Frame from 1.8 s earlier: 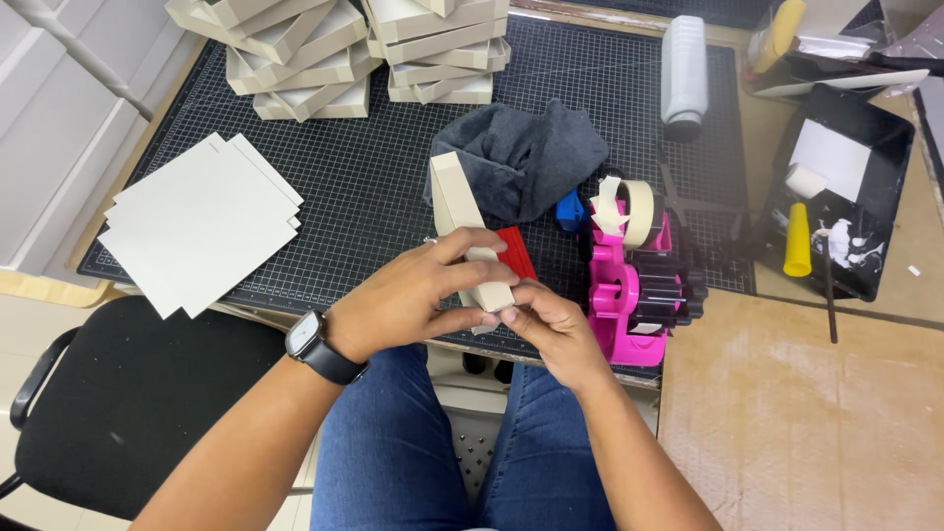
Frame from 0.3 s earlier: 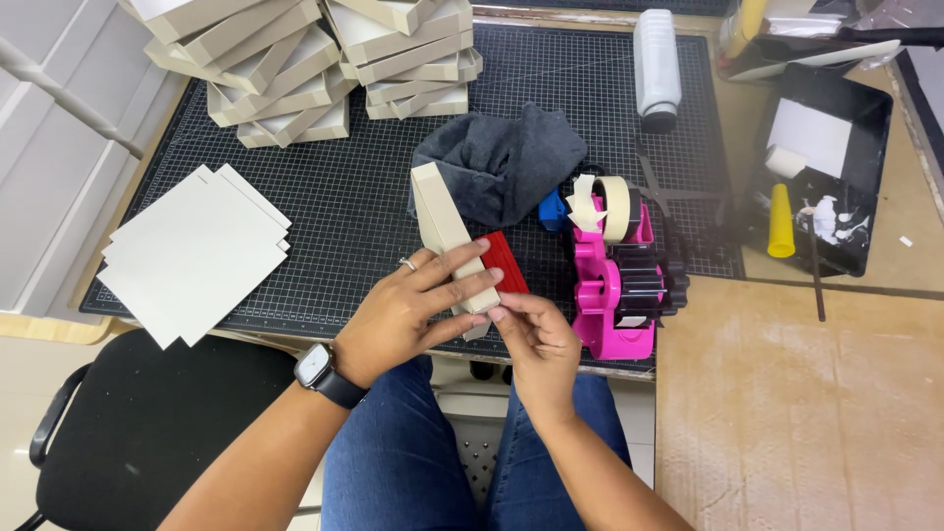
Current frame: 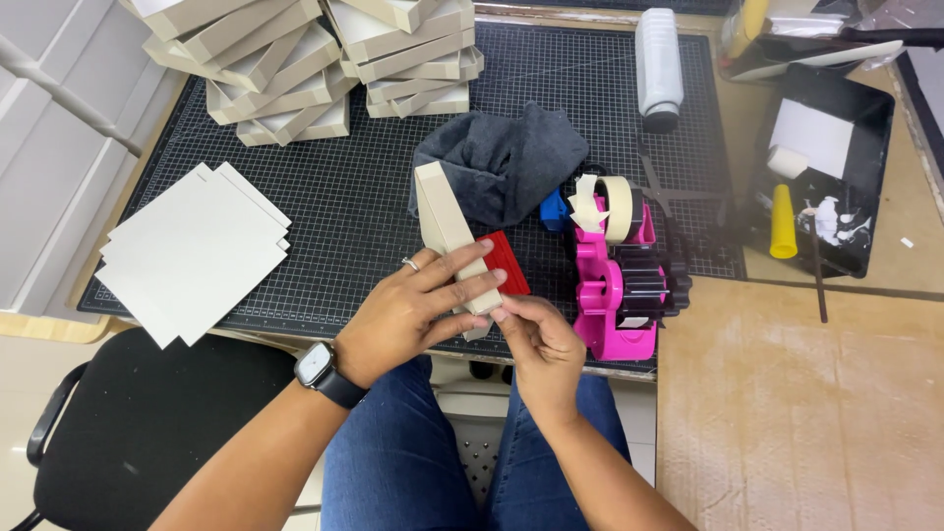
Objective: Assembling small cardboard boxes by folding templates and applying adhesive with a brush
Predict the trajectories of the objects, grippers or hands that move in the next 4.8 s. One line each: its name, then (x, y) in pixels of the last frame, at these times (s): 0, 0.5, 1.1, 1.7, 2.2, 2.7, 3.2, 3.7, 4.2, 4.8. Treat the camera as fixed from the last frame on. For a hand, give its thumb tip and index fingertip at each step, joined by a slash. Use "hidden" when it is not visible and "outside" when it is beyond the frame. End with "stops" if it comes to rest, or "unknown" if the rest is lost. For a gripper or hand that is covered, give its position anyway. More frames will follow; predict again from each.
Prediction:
small piece of masking tape: (633, 322) (633, 322) (633, 322) (633, 322) (599, 267) (455, 298) (446, 301) (445, 301) (448, 300) (459, 306)
right hand: (497, 312)/(503, 301) (524, 326)/(537, 292) (691, 248)/(665, 248) (695, 220)/(699, 232) (642, 276)/(649, 275) (508, 309)/(529, 263) (502, 303)/(532, 258) (493, 300)/(526, 259) (498, 299)/(526, 265) (494, 310)/(490, 299)

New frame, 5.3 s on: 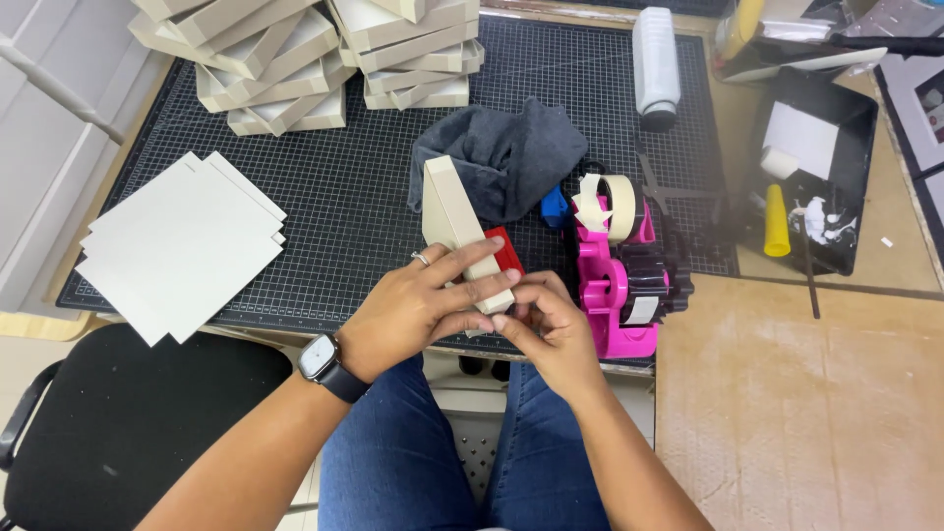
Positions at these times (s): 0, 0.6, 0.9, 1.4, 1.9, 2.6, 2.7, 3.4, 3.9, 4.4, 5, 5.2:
shallow cardboard box: (462, 236) (459, 236) (453, 241) (421, 277) (449, 286) (475, 294) (471, 305) (390, 285) (437, 261) (451, 277) (459, 270) (470, 270)
red plastic scraper: (507, 252) (507, 252) (502, 249) (515, 239) (439, 340) (460, 329) (458, 302) (529, 267) (536, 281) stops
left hand: (495, 323)/(519, 277) (491, 328)/(516, 276) (481, 319)/(504, 272) (421, 335)/(435, 309) (431, 337)/(420, 322) (455, 347)/(439, 334) (457, 354)/(441, 339) (429, 365)/(441, 368) (462, 334)/(462, 319) (470, 260)/(493, 248) (475, 262)/(490, 218) (474, 261)/(491, 221)
right hand: (497, 319)/(505, 307) (503, 306)/(499, 312) (507, 275)/(501, 257) (516, 259)/(523, 240) (469, 335)/(446, 315) (489, 330)/(467, 309) (490, 311)/(469, 285) (500, 291)/(523, 251) (509, 292)/(515, 244) (596, 305)/(610, 271) (789, 291)/(840, 270) (819, 256)/(842, 251)

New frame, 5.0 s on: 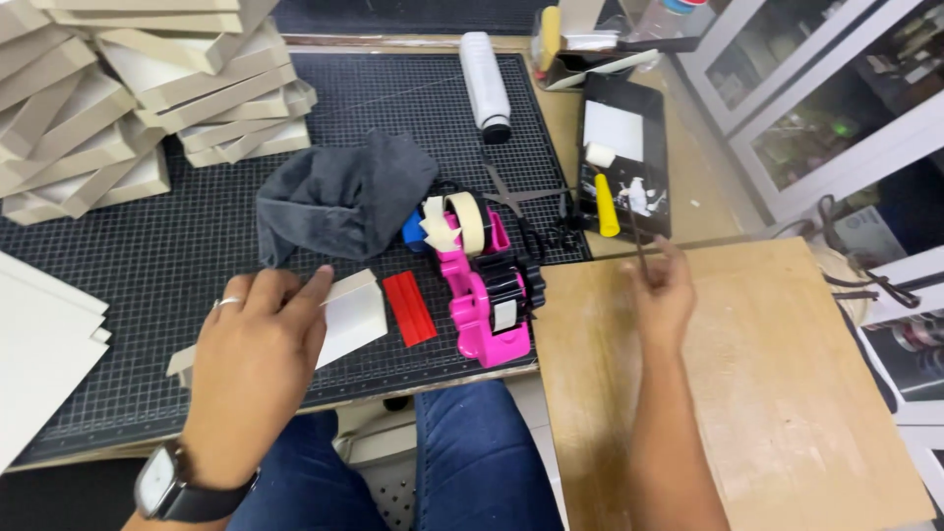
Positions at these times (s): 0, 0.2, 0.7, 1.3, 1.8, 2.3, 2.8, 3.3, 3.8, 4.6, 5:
shallow cardboard box: (302, 327) (315, 325) (311, 328) (311, 337) (320, 337) (319, 338) (315, 339) (318, 340) (318, 343) (322, 330) (272, 307)
long thin glue brush: (639, 243) (646, 230) (669, 223) (677, 268) (517, 332) (515, 330) (526, 342) (533, 344) (525, 328) (567, 318) (523, 344)
left hand: (320, 314)/(324, 268) (319, 314)/(326, 270) (317, 311)/(322, 278) (331, 314)/(319, 317) (339, 317)/(325, 322) (340, 320)/(326, 323) (339, 318)/(323, 326) (340, 322)/(322, 329) (341, 323)/(325, 328) (295, 310)/(306, 308) (256, 268)/(270, 232)
right hand: (627, 266)/(658, 239) (640, 231)/(656, 223) (671, 220)/(665, 214) (685, 252)/(671, 250) (523, 322)/(503, 318) (519, 321)/(498, 316) (532, 334)/(508, 332) (537, 335)/(515, 334) (532, 318)/(511, 319) (584, 303)/(566, 308) (538, 332)/(512, 324)

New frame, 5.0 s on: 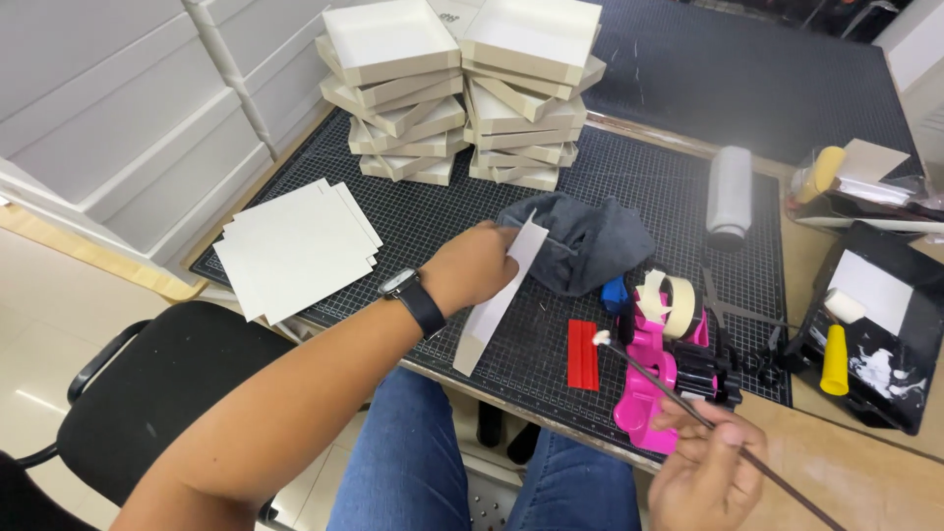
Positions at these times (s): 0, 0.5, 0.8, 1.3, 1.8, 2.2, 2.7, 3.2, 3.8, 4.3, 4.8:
shallow cardboard box: (497, 295) (512, 303) stops
long thin glue brush: (715, 431) (618, 448) (612, 445) (600, 444) (608, 444) (633, 437) (652, 415) (662, 421) (652, 425) (645, 434) (733, 446)
left hand: (506, 262)/(522, 241) (527, 262)/(526, 217) (526, 262)/(527, 217) (526, 262)/(528, 220) (530, 264)/(530, 220) stops
right hand: (732, 430)/(703, 410) (615, 444)/(599, 424) (603, 436)/(586, 418) (598, 447)/(583, 424) (607, 447)/(591, 428) (632, 431)/(610, 412) (653, 408)/(630, 396) (662, 414)/(639, 400) (650, 417)/(625, 403) (645, 429)/(620, 414) (735, 442)/(726, 430)

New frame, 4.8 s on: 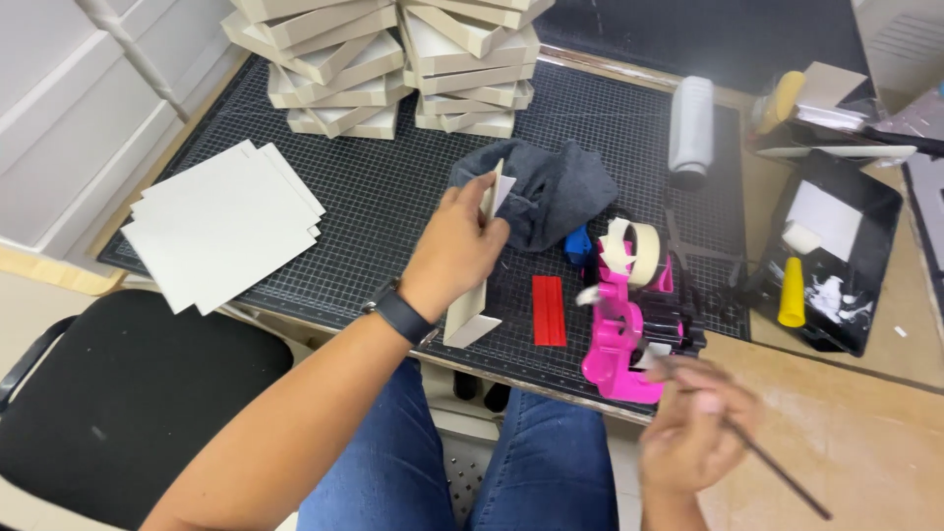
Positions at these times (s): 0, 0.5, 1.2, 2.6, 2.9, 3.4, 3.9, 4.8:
shallow cardboard box: (476, 263) (486, 261) (476, 262) (463, 256) (430, 259) (440, 282) (423, 278) (440, 279)
long thin glue brush: (705, 404) (853, 345) (828, 345) stops
left hand: (494, 224)/(492, 172) (496, 225)/(498, 178) (489, 224)/(487, 181) (464, 219)/(461, 183) (428, 221)/(440, 192) (432, 260)/(467, 252) (494, 268)/(499, 265) (518, 315)/(532, 286)
right hand: (705, 398)/(696, 385) (849, 344)/(848, 331) (480, 339)/(482, 309) (500, 236)/(524, 217) (517, 227)/(530, 222) (525, 242)/(560, 167) (498, 309)/(507, 275) (515, 321)/(528, 294)

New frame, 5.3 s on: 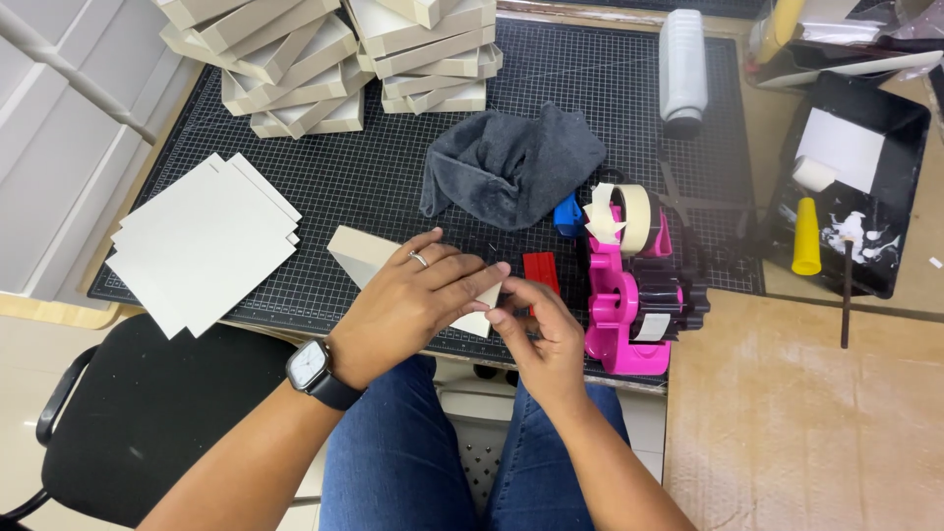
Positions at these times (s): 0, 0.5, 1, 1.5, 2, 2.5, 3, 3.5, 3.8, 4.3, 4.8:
small piece of masking tape: (653, 326) (653, 326) (653, 326) (653, 326) (653, 326) (653, 326) (653, 325) (641, 343) (536, 340) (498, 300) (491, 302)
left hand: (493, 308)/(505, 272) (492, 308)/(507, 273) (494, 311)/(507, 272) (496, 314)/(506, 275) (488, 311)/(505, 265) (489, 320)/(502, 265) (494, 317)/(500, 270) (495, 317)/(502, 272) (498, 322)/(500, 267) (491, 321)/(486, 255) (490, 323)/(485, 257)
right hand: (493, 311)/(506, 281) (493, 313)/(506, 280) (494, 314)/(505, 282) (491, 315)/(504, 284) (492, 315)/(503, 285) (499, 316)/(502, 286) (653, 335)/(675, 326) (648, 349)/(652, 347) (542, 340)/(557, 276) (497, 293)/(508, 220) (492, 296)/(504, 222)

